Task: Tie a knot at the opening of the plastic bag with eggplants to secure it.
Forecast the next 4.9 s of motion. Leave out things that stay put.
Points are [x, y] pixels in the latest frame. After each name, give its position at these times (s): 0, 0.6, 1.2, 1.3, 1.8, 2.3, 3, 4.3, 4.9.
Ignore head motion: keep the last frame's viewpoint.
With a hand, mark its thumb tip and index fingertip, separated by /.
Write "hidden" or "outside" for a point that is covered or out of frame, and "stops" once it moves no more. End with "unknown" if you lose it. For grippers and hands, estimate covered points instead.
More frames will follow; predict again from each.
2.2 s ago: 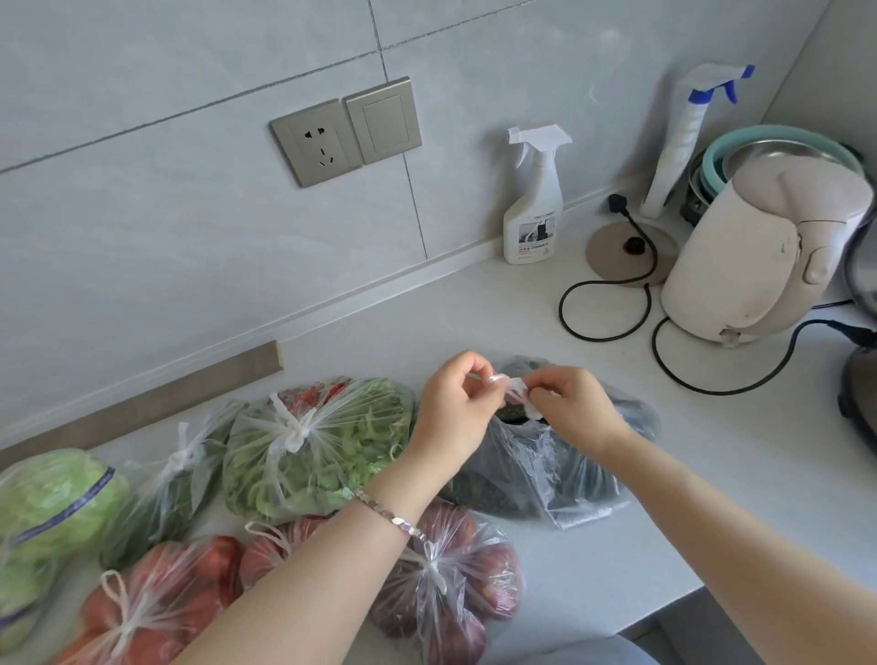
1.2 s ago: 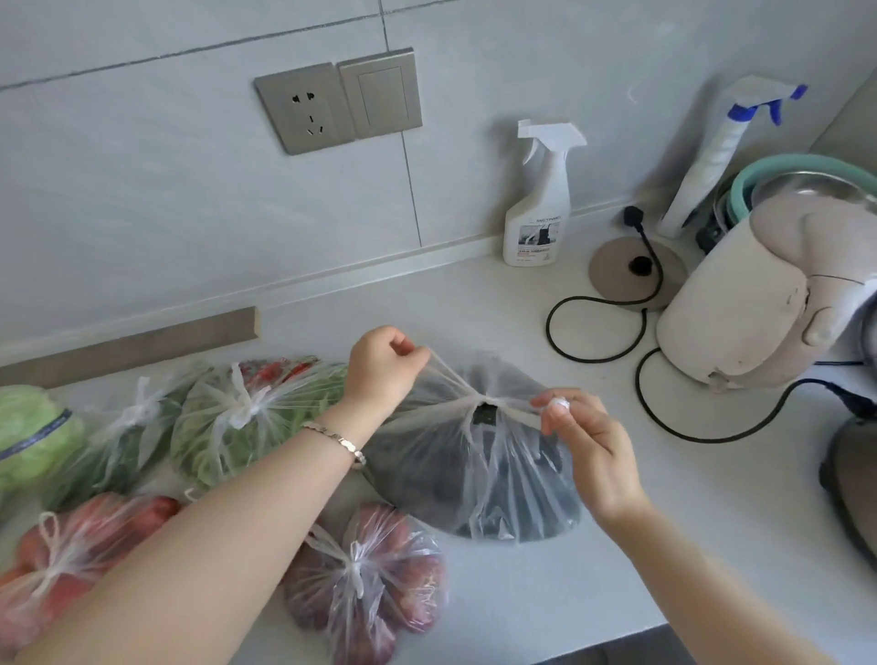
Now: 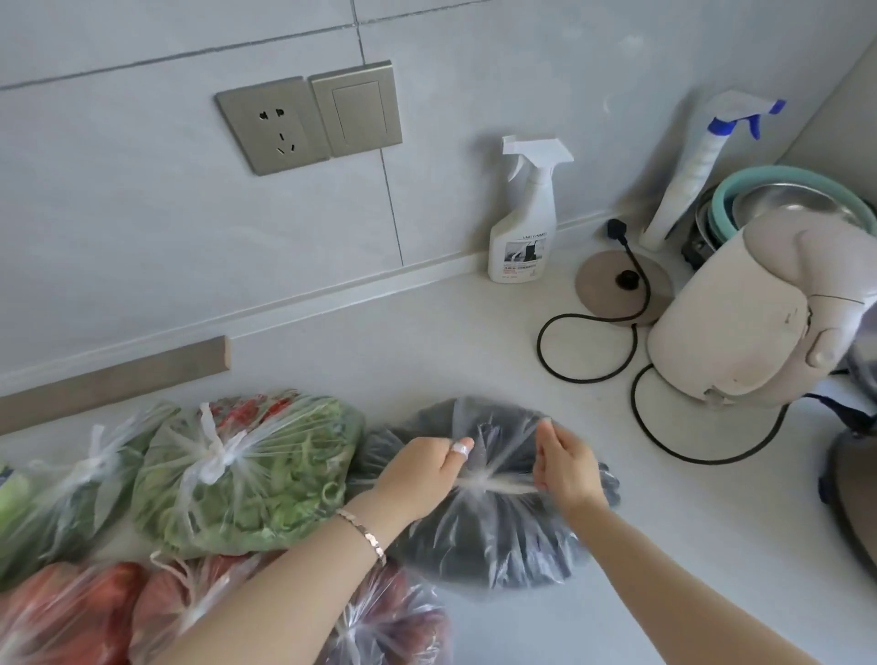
bag of dark eggplants: [491, 494] [515, 505] [520, 499] [520, 500] [494, 499] [496, 499] [494, 511] stops
left hand: [467, 436]/[449, 478] [457, 418]/[479, 431] [462, 410]/[486, 385] [458, 406]/[485, 395] [466, 458]/[466, 452] [466, 452]/[479, 460] [462, 453]/[464, 462] [480, 473]/[471, 461] [466, 470]/[463, 473]
right hand: [539, 422]/[543, 455] [478, 451]/[464, 452] [447, 465]/[464, 489] [454, 450]/[479, 487] [481, 438]/[474, 471] [467, 476]/[457, 453] [455, 470]/[465, 448] [477, 492]/[471, 476] [475, 480]/[476, 464]

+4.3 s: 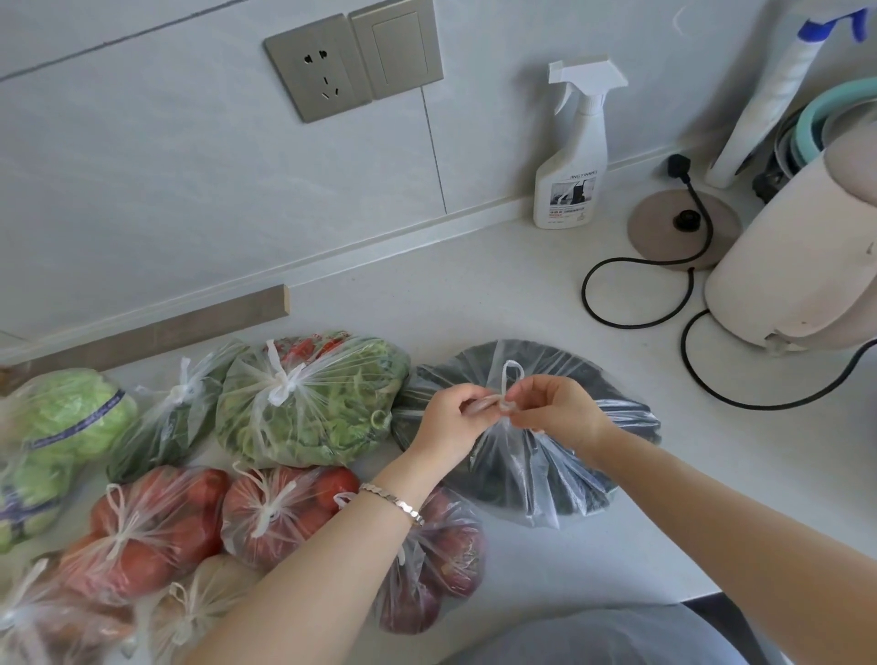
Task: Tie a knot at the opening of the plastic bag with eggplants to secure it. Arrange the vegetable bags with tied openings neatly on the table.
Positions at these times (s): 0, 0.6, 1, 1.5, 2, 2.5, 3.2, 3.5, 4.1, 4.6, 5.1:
bag of dark eggplants: [526, 439] [526, 435] [526, 436] [526, 430] [527, 433] [529, 447] [446, 410] stops
bag of cabbages: [58, 439] [58, 439] [58, 439] [58, 439] [58, 439] [58, 439] [58, 439] [58, 439] outside outside outside
small bag of dark green vegetables: [167, 418] [167, 418] [167, 418] [167, 418] [167, 418] [167, 418] [167, 418] [167, 418] [164, 421] [29, 406] outside
left hand: [514, 405]/[506, 395] [500, 401]/[498, 404] [500, 399]/[498, 403] [500, 428]/[498, 432] [475, 396]/[489, 403] [423, 366]/[429, 364] outside outside outside outside outside
right hand: [511, 422]/[505, 406] [509, 411]/[509, 395] [508, 409]/[509, 391] [512, 409]/[506, 404] [545, 461]/[535, 454] [473, 386]/[449, 372] [117, 491]/[140, 489] [131, 459]/[147, 449] [153, 396]/[138, 408] outside outside

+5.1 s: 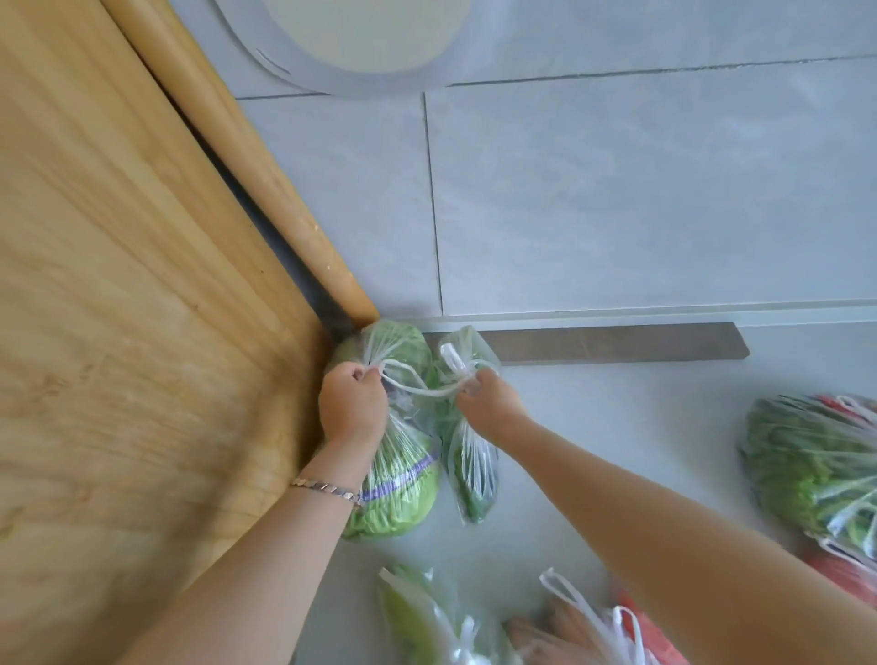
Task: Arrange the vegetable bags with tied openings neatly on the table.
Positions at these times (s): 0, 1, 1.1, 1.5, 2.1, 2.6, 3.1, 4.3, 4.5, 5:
bag of cabbages: [388, 432] [366, 430] stops
larger bag of tomatoes: [651, 638] [651, 638] [651, 638] [651, 638] [651, 638] [737, 614] [612, 619] [518, 600] [513, 579] [513, 579]
bag of carrots: [569, 631] outside outside [435, 644] [406, 641] stops
bag of pale green vegetables: [438, 620] outside outside outside [285, 625] stops
left hand: [373, 365]/[366, 389] outside/[430, 649] outside [307, 631]/[329, 619] [559, 652]/[560, 651] [759, 613]/[708, 562] [612, 575]/[598, 608] [463, 599]/[476, 622] [476, 599]/[490, 621] [795, 623]/[781, 596]
right hand: [466, 388]/[469, 385] outside/[587, 652] [579, 664]/outside [442, 613]/[450, 597] [675, 633]/[654, 611] outside outside outside outside outside

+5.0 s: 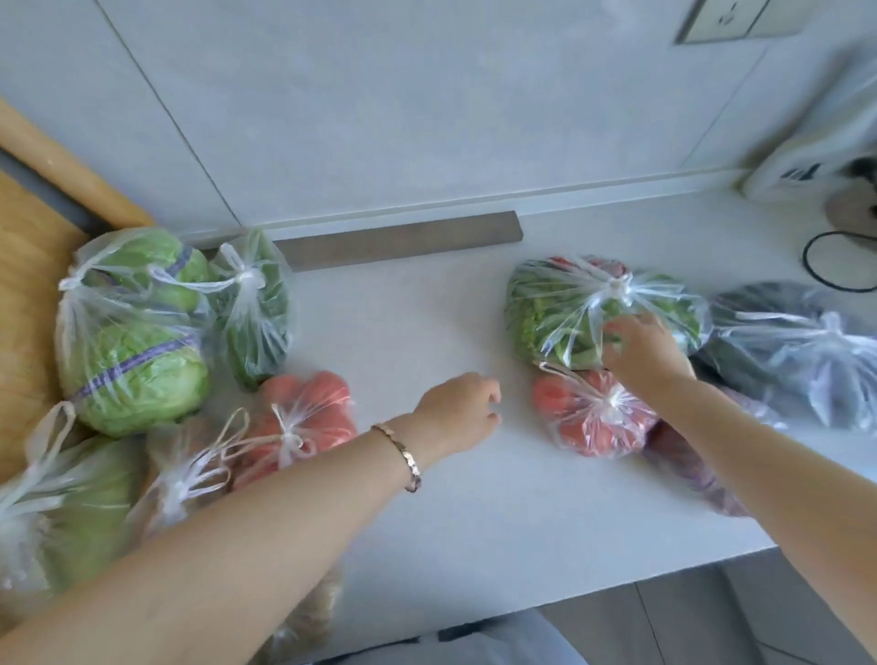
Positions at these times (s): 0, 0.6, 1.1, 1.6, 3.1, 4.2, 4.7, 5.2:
bag of green and red peppers: [603, 310] [602, 321] [496, 294] [345, 277] stops
smaller bag of tomatoes: [596, 410] [623, 406] [452, 396] [404, 405] [406, 417] [403, 399] stops
bag of red onions: [706, 459] [706, 459] [706, 459] hidden [690, 463] [412, 517] stops
left hand: [493, 411]/[494, 398] [596, 400]/[606, 379] [465, 392]/[467, 377] [405, 388]/[401, 377] [403, 433]/[407, 396] [456, 370]/[466, 364] [613, 313]/[612, 318] [542, 321]/[544, 324]
right hand: [612, 348]/[605, 325] [596, 305]/[600, 296] [502, 221]/[508, 222] [339, 216]/[351, 214] [694, 438]/[676, 427] [573, 415]/[569, 422] [809, 348]/[804, 323] [805, 316]/[798, 326]

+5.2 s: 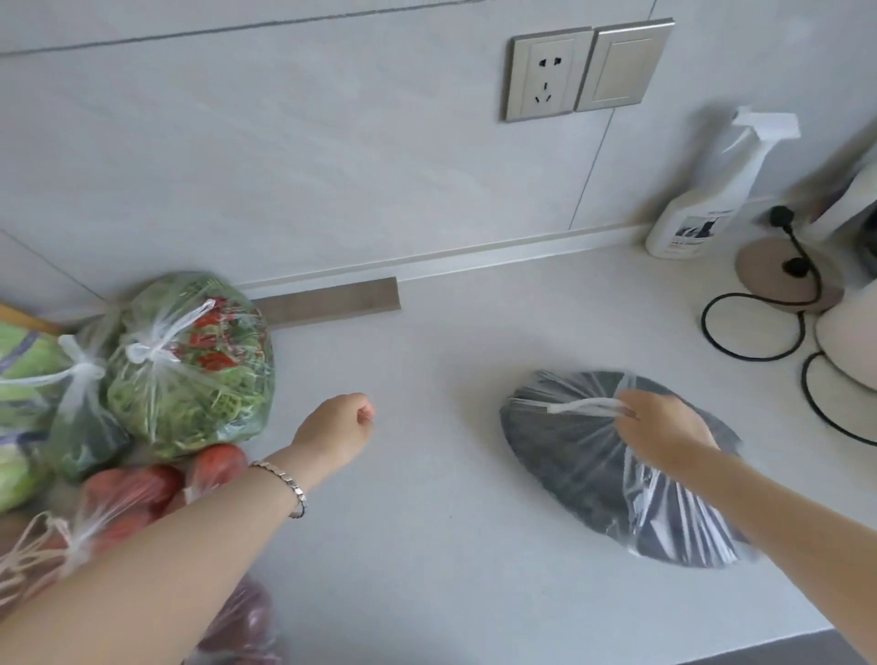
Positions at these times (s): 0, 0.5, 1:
bag of dark eggplants: [628, 463] [334, 444] [270, 438]
left hand: [360, 416]/[370, 415] [211, 428]/[211, 367] [192, 439]/[208, 396]
right hand: [633, 414]/[624, 427] [391, 386]/[376, 387] [320, 385]/[338, 365]

